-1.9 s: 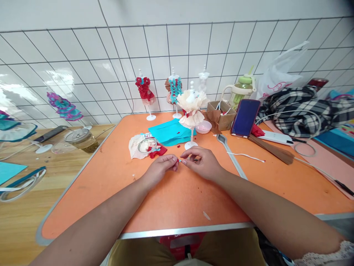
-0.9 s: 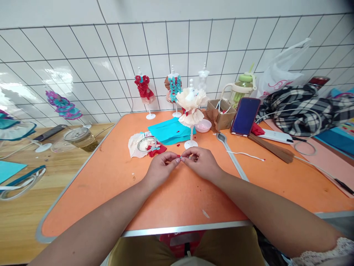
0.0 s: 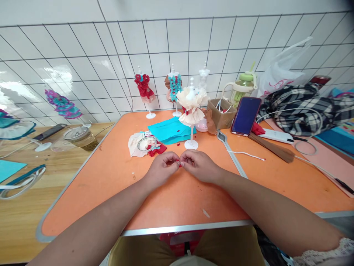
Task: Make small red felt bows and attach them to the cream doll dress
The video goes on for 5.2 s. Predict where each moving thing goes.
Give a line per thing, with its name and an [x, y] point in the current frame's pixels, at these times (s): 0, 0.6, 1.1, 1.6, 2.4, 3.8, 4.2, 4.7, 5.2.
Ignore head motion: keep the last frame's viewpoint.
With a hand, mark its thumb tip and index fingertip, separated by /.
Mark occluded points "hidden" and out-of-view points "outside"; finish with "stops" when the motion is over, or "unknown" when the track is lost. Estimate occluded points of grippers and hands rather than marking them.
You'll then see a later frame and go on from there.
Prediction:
left hand: [182, 162]/[180, 166] [185, 162]/[186, 164] [184, 163]/[187, 163] [184, 161]/[186, 163] [182, 159]/[180, 163] [177, 153]/[183, 165] [179, 157]/[180, 160] [182, 161]/[183, 164] [182, 158]/[180, 159]
right hand: [184, 164]/[183, 164] [192, 152]/[185, 145] [189, 158]/[185, 158] [186, 159]/[184, 158] [183, 159]/[183, 156] [186, 159]/[182, 161] [190, 160]/[183, 164] [184, 158]/[182, 157] [182, 159]/[184, 159]

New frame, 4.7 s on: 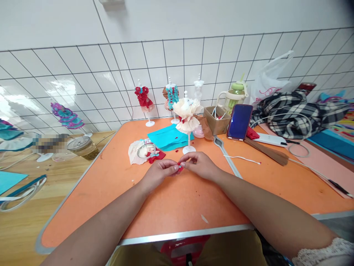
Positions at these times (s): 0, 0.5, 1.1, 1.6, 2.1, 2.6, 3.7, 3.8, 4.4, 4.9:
left hand: [180, 167]/[181, 170] [180, 165]/[179, 166] [179, 162]/[177, 166] [180, 162]/[177, 165] [181, 165]/[179, 166] [181, 166]/[179, 167] [182, 168]/[178, 170] [183, 169]/[179, 171] [182, 167]/[179, 169] [173, 160]/[173, 158]
right hand: [181, 164]/[180, 163] [180, 165]/[182, 165] [180, 163]/[182, 163] [181, 162]/[183, 162] [181, 162]/[180, 161] [181, 162]/[181, 163] [181, 162]/[179, 162] [180, 164]/[179, 164] [179, 163]/[181, 163] [189, 164]/[189, 166]

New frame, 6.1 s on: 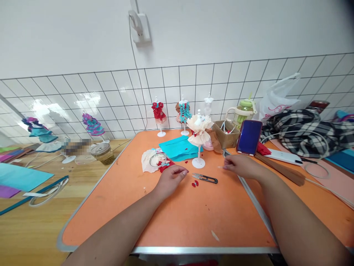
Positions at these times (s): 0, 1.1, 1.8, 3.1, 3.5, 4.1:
thin white tape strip: [222, 167] [194, 179] [238, 170] [249, 169] stops
left hand: [187, 172]/[189, 173] [189, 178]/[191, 181] [189, 174]/[190, 176] stops
right hand: [222, 167]/[228, 169] [192, 180]/[190, 183] [236, 170]/[236, 164] unknown

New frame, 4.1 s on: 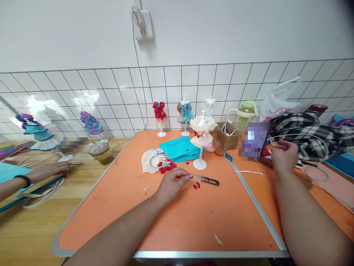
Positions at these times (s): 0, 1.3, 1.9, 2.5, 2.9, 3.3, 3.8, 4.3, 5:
left hand: [192, 176]/[193, 177] [194, 179]/[196, 180] [191, 177]/[194, 180] [188, 177]/[190, 180] [185, 175]/[190, 179] [185, 175]/[188, 184] [185, 178]/[187, 188] [187, 177]/[191, 183] [187, 177]/[191, 180]

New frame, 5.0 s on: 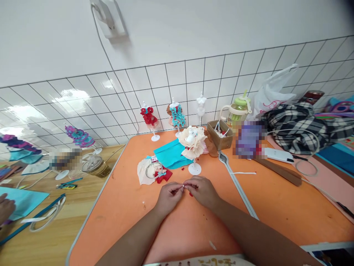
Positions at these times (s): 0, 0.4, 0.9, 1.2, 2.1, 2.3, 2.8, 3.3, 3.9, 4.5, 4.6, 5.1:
left hand: [183, 188]/[187, 190] [184, 188]/[188, 190] [183, 189]/[186, 194] [184, 193]/[188, 196] [181, 194]/[187, 195] [180, 192]/[185, 193] [178, 190]/[184, 190] [180, 193]/[187, 189] [182, 189]/[187, 190] [185, 193]/[188, 183] stops
right hand: [186, 185]/[183, 185] [187, 187]/[185, 187] [187, 189]/[185, 189] [189, 192]/[188, 192] [227, 131]/[225, 128] [223, 126]/[219, 123] [223, 136]/[220, 133] [188, 185]/[183, 183] [186, 188]/[183, 187] [190, 183]/[188, 184] [194, 182]/[190, 180] [198, 195]/[192, 173]

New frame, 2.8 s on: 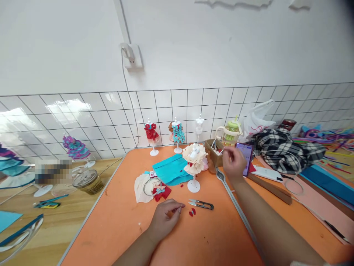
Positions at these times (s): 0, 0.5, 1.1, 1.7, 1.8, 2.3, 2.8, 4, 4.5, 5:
small red felt bow pieces: [192, 212] [192, 212] [192, 212] [192, 212] [192, 212] [194, 213] [188, 199] [189, 209] [186, 206] [183, 206]
left hand: [180, 209]/[186, 208] [182, 211]/[189, 208] [184, 207]/[188, 209] [187, 211]/[189, 201] [185, 209]/[187, 198] [185, 207]/[187, 201] [189, 202]/[188, 204] [192, 213]/[191, 210] [185, 206]/[184, 210] [186, 206]/[186, 210]
right hand: [222, 154]/[219, 151] [191, 202]/[185, 200] [189, 205]/[185, 205] [193, 200]/[190, 201] [197, 199]/[192, 198] [199, 215]/[194, 191] [197, 200]/[199, 175] [193, 207]/[196, 184] [194, 211]/[189, 204] [192, 213]/[185, 206]

